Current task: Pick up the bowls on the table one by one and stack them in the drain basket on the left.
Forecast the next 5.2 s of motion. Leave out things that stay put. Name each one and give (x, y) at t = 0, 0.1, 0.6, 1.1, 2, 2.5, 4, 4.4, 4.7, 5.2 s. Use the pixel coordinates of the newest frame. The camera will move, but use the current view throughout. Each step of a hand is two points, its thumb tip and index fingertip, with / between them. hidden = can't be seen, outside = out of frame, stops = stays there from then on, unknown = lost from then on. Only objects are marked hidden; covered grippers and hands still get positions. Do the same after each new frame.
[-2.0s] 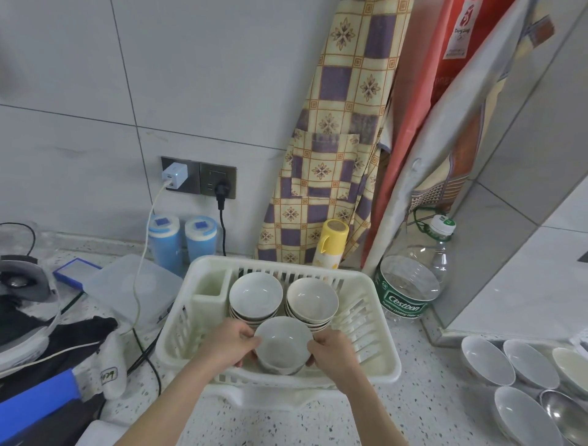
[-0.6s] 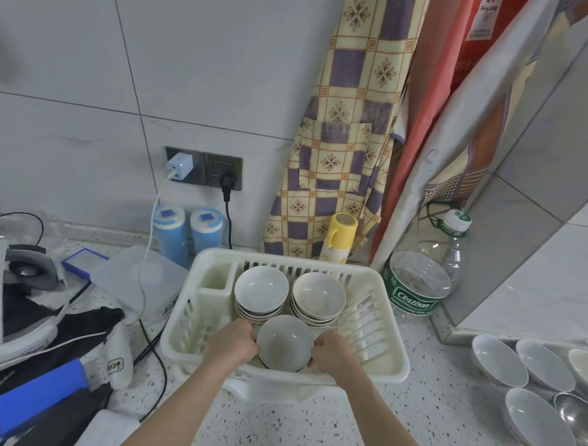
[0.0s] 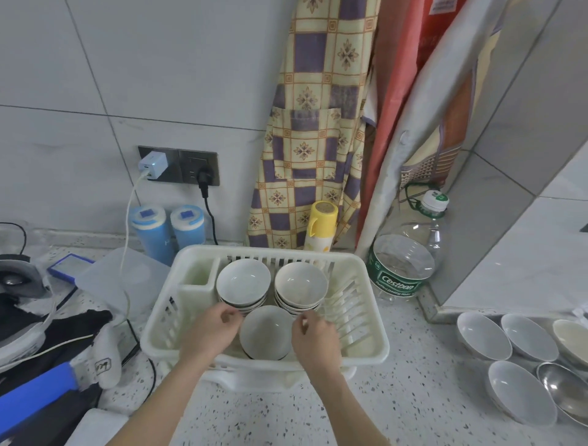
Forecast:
white ceramic bowl: (521, 394) (521, 394) (521, 394) (524, 392) (446, 370) (428, 353) (228, 289) (230, 295) (232, 297) (249, 305)
white ceramic bowl: (483, 337) (483, 337) (483, 337) (483, 337) (494, 336) (485, 340) (267, 334) (263, 336) (263, 337) (265, 355)
left hand: (241, 312)/(242, 316) (237, 304)/(239, 303) (403, 346)/(413, 353) (510, 398)/(488, 397) (443, 393)/(442, 386) (420, 376)/(419, 368) (206, 312)/(212, 307) (208, 317)/(215, 314) (209, 321)/(218, 321) (221, 319)/(227, 322)
right hand: (300, 318)/(297, 326) (302, 319)/(292, 322) (482, 370)/(472, 363) (582, 404)/(570, 394) (498, 355)/(487, 363) (489, 365)/(478, 360) (298, 323)/(293, 320) (295, 328)/(292, 323) (296, 328)/(294, 325) (300, 310)/(297, 325)

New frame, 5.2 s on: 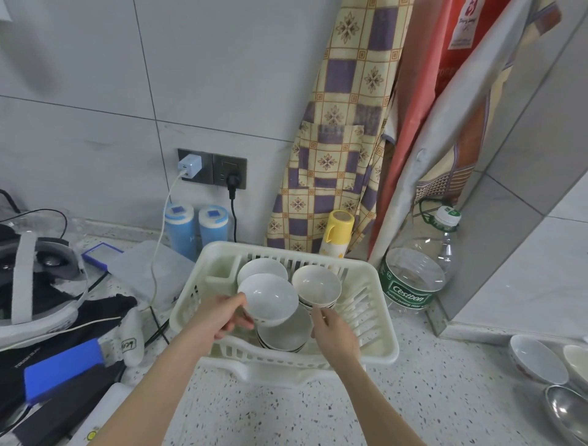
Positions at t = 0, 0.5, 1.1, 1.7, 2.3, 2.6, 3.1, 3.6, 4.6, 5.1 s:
white ceramic bowl: (267, 299) (289, 313) (289, 317) (286, 324) (284, 323) (284, 322) (285, 322) (285, 322) (291, 325) (291, 325)
left hand: (242, 308)/(247, 312) (265, 313)/(268, 315) (264, 318)/(269, 313) (258, 325)/(259, 322) (258, 324)/(260, 320) (260, 318)/(254, 320) (261, 329)/(262, 330) (263, 315)/(257, 319) (506, 415)/(524, 421) outside
right hand: (315, 307)/(311, 322) (314, 325)/(309, 337) (314, 325)/(308, 315) (309, 328)/(307, 315) (304, 329)/(306, 314) (315, 318)/(314, 324) (309, 327)/(308, 341) (314, 315)/(308, 336) outside/(575, 436) outside

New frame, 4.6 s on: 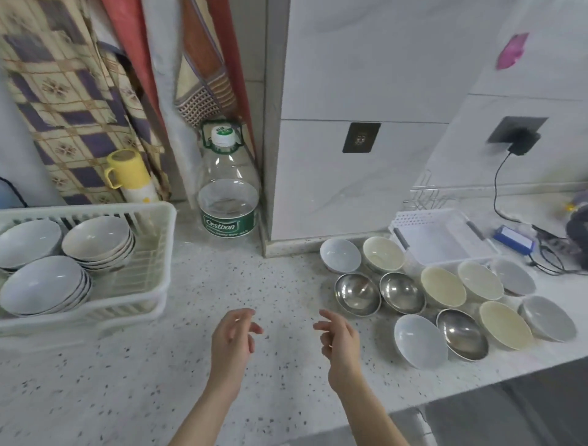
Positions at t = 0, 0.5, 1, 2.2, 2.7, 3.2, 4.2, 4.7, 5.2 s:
white ceramic bowl with red pattern outside: (340, 256) (340, 256) (340, 256) (327, 252) (199, 240) (16, 246) (25, 246) (34, 246) (31, 243)
white ceramic bowl: (420, 341) (420, 341) (424, 340) (410, 279) (274, 269) (110, 256) (74, 282) (79, 282) (82, 280)
left hand: (250, 313)/(259, 314) (332, 367)/(337, 372) (347, 309)/(348, 312) (316, 268)/(320, 270) (178, 263)/(186, 263) outside/(13, 276) (6, 274)/(17, 275) (11, 272)/(25, 273) (11, 267)/(23, 267)
right hand: (328, 318)/(318, 312) (426, 375)/(418, 380) (432, 363)/(426, 363) (417, 306)/(417, 307) (291, 296)/(291, 299) (156, 261)/(155, 259) (135, 277)/(138, 279) (136, 285)/(148, 275) (147, 290)/(153, 276)

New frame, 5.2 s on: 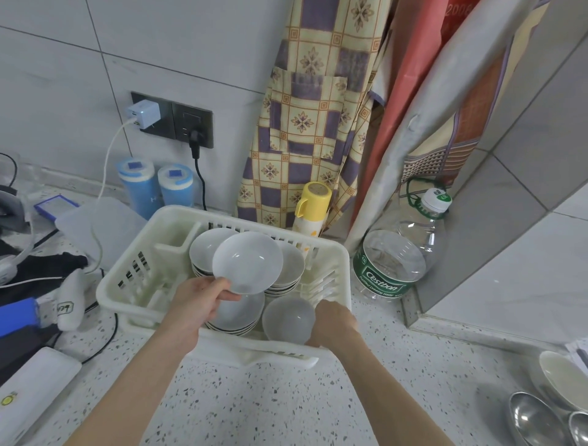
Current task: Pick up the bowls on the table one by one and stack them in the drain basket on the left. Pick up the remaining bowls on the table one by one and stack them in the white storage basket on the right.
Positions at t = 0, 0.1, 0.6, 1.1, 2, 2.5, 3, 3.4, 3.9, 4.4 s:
white ceramic bowl with red pattern outside: (247, 263) (247, 263) (255, 268) (303, 301) (297, 315) stops
left hand: (227, 281)/(234, 284) (227, 281)/(233, 285) (231, 283)/(238, 284) (276, 305)/(280, 319) (278, 328)/(262, 332) (273, 325)/(268, 335) (271, 327)/(264, 334) (273, 328)/(268, 315) (302, 329)/(303, 339) outside
right hand: (314, 336)/(317, 321) (316, 332)/(316, 318) (318, 301)/(325, 315) (333, 311)/(324, 299) (327, 320)/(333, 320) (324, 322)/(324, 322) (322, 317)/(320, 317) (321, 319)/(317, 322) (358, 328)/(345, 330) outside

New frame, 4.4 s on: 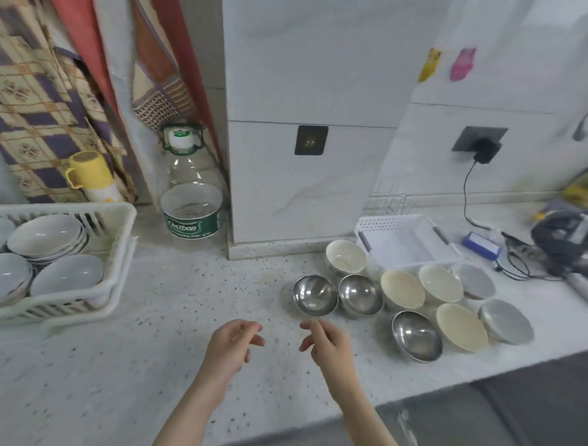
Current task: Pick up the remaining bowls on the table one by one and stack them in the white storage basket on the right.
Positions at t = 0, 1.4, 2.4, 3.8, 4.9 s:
white ceramic bowl: (506, 322) (531, 314) (556, 265) (266, 309) (56, 253)
white bowl with red emblem: (474, 280) (474, 280) (485, 279) (162, 346) outside
left hand: (255, 324)/(261, 330) (480, 304)/(478, 308) (484, 297)/(483, 294) (159, 384)/(158, 371) outside
right hand: (309, 322)/(297, 327) (528, 346)/(520, 347) (552, 288)/(546, 289) (284, 324)/(278, 322) (88, 258)/(101, 247)

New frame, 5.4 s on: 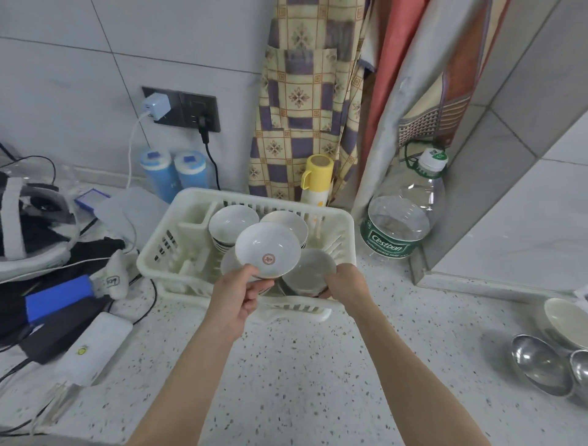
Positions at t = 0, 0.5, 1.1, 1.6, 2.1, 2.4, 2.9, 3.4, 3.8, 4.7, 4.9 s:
white ceramic bowl: (309, 272) (307, 279) (311, 293) hidden hidden hidden hidden hidden hidden hidden hidden
white bowl with red emblem: (267, 250) (286, 244) (312, 265) (309, 268) (306, 271) (305, 272) (305, 271) (305, 271) hidden hidden hidden
left hand: (258, 272)/(260, 267) (274, 265)/(279, 264) (293, 273)/(296, 277) (287, 272)/(292, 266) (285, 272)/(282, 271) (285, 272)/(281, 269) (292, 268)/(287, 258) (472, 363)/(472, 359) outside outside outside
right hand: (330, 279)/(325, 281) (331, 283)/(332, 277) (338, 282)/(335, 281) (336, 279)/(331, 282) (332, 276)/(332, 289) (330, 276)/(331, 287) (344, 277)/(344, 266) (531, 413)/(512, 390) outside outside outside

